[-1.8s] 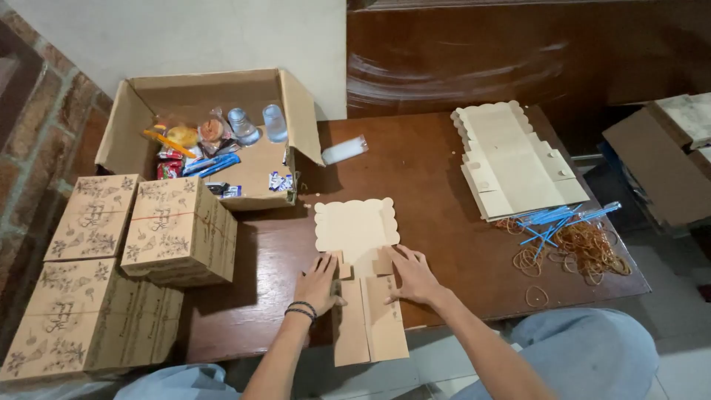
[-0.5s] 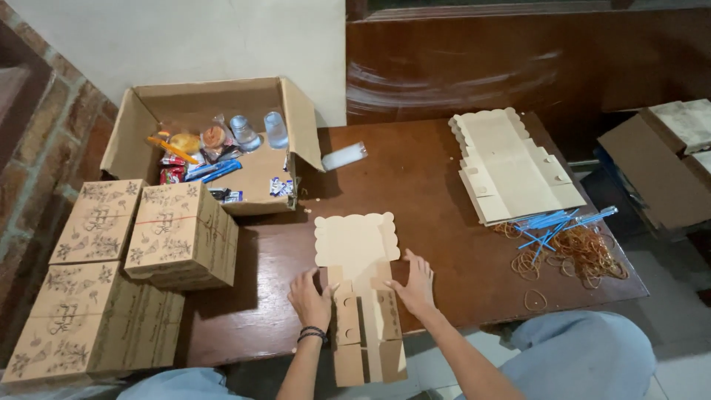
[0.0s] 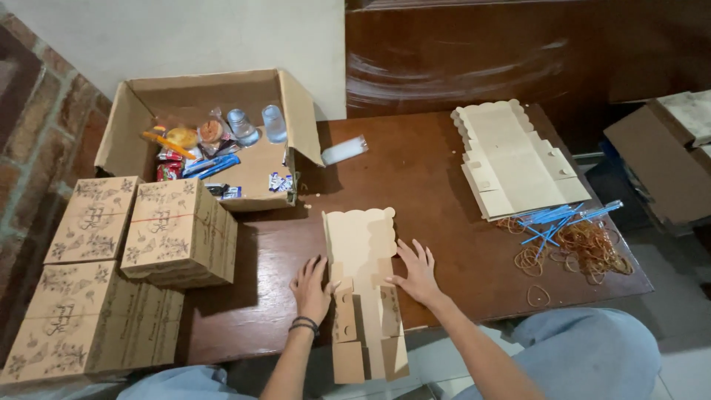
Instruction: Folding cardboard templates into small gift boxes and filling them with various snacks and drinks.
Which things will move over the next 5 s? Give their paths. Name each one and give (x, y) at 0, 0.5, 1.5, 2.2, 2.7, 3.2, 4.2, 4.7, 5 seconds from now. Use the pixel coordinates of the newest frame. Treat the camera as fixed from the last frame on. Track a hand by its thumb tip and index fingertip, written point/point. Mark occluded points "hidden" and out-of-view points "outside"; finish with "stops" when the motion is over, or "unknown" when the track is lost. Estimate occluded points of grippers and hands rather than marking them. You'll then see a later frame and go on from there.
scalloped cardboard box template: (364, 291) (363, 292) (363, 294) (362, 296) (359, 270) (360, 266) (364, 260) stops
left hand: (334, 283)/(326, 259) (334, 276)/(343, 244) (340, 283)/(333, 246) (331, 287)/(335, 274) (323, 258)/(321, 236) (327, 368)/(342, 324) (352, 341)/(340, 303) (342, 322)/(336, 312) (340, 308)/(332, 321)
right hand: (384, 279)/(393, 249) (388, 282)/(383, 225) (386, 285)/(381, 238) (384, 286)/(384, 266) (395, 257)/(397, 230) (412, 348)/(415, 322) (409, 335)/(391, 297) (416, 305)/(399, 301) (400, 298)/(414, 304)

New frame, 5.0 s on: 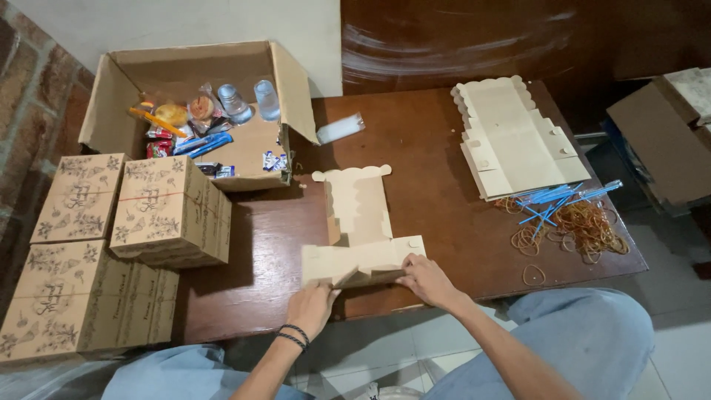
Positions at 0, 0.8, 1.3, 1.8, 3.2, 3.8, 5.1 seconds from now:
scalloped cardboard box template: (362, 236) (357, 239) (357, 237) (362, 237) (359, 237) (361, 237) (362, 280)
left hand: (336, 289)/(329, 301) (339, 294)/(338, 304) (340, 283)/(325, 282) (344, 283)/(333, 271) (341, 285)/(327, 269) (338, 282)/(325, 267) (328, 277)/(321, 259)
right hand: (397, 278)/(411, 284) (401, 282)/(404, 283) (391, 279)/(400, 272) (351, 252)/(346, 232) (364, 193)/(358, 164) (366, 175)/(362, 175) (375, 262)/(386, 267)

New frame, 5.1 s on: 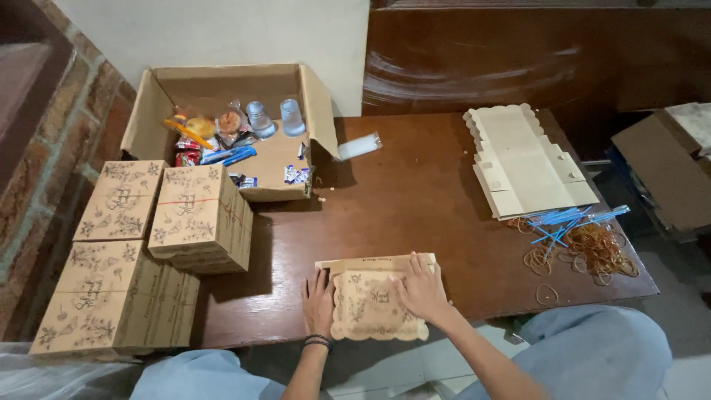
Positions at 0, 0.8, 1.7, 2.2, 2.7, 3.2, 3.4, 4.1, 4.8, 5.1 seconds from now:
scalloped cardboard box template: (378, 296) (380, 301) (381, 299) (382, 289) (381, 270) (374, 265) (379, 264) (376, 263) (379, 263) (375, 258)
left hand: (343, 292)/(336, 274) (329, 293)/(332, 278) (340, 292)/(339, 278) (343, 296)/(339, 278) (354, 293)/(340, 278) (354, 293)/(341, 273) (354, 293)/(340, 276) (354, 290)/(340, 278) (353, 292)/(338, 271) (332, 279)/(336, 269)
right hand: (393, 278)/(402, 284) (369, 275)/(384, 255) (335, 281)/(347, 252) (399, 331)/(382, 290) (398, 236)/(387, 237) (397, 250)/(389, 246) (393, 275)/(384, 262) (395, 249)/(405, 228) (335, 253)/(334, 237) (400, 282)/(400, 253)

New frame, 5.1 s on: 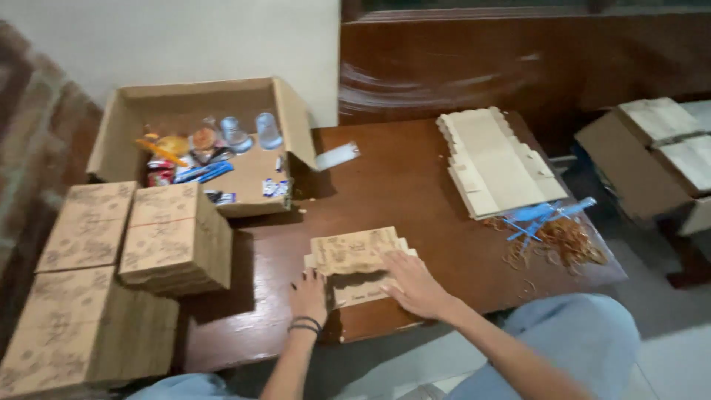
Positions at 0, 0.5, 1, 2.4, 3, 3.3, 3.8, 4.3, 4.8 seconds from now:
scalloped cardboard box template: (358, 264) (353, 245) (358, 245) (353, 253) (350, 261) (343, 262) (340, 265) stops
left hand: (316, 289)/(320, 278) (326, 269)/(320, 241) (338, 324)/(334, 293) (358, 320)/(343, 296) (374, 335)/(379, 308) (348, 316)/(362, 311) (371, 321)/(368, 322) (378, 314)/(376, 318) (378, 318)/(375, 311)
right hand: (383, 286)/(381, 257) (417, 297)/(421, 268) (399, 310)/(402, 265) (388, 316)/(386, 287) (390, 294)/(400, 301) (401, 278)/(409, 262) (394, 296)/(396, 306) (385, 302)/(385, 313) (383, 308)/(382, 319)

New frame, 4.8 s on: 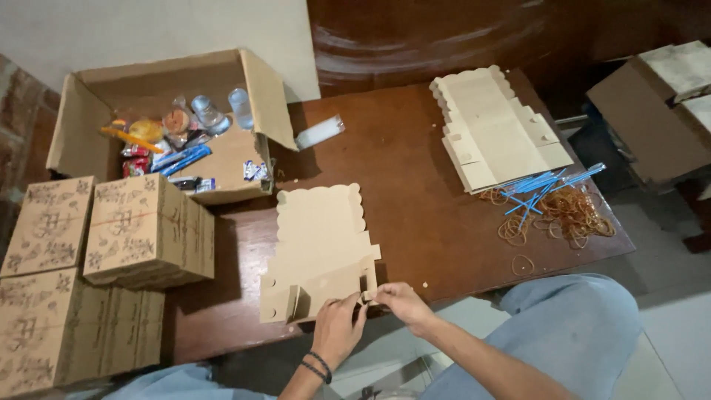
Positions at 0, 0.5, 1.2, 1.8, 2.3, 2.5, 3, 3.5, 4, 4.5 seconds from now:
left hand: (365, 304)/(364, 296) (364, 305)/(365, 293) (361, 300)/(364, 299) (362, 301)/(363, 291) (363, 294)/(361, 298) (349, 293)/(354, 294) (352, 292)/(356, 301) (354, 294)/(359, 303) (359, 290)/(363, 289) (356, 295)/(363, 286)

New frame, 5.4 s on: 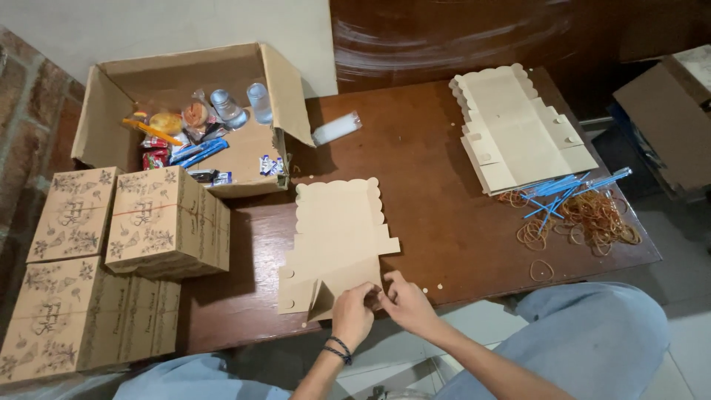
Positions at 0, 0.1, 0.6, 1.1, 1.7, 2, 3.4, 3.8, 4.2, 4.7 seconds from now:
scalloped cardboard box template: (338, 249) (338, 248) (366, 234) (366, 231) (383, 234) (386, 233) (384, 235) (383, 234) stops
left hand: (364, 304)/(379, 299) (361, 305)/(376, 299) (334, 275)/(316, 259) (319, 282)/(305, 287) (347, 287)/(344, 283) (353, 291)/(352, 285) (370, 293)/(358, 281) (371, 293)/(363, 285) (370, 296)/(363, 284) (366, 295)/(357, 282)
right hand: (380, 294)/(383, 282) (381, 294)/(382, 269) (374, 296)/(382, 265) (387, 286)/(380, 283) (381, 303)/(380, 293) (379, 307)/(377, 292) (376, 303)/(373, 301) stops

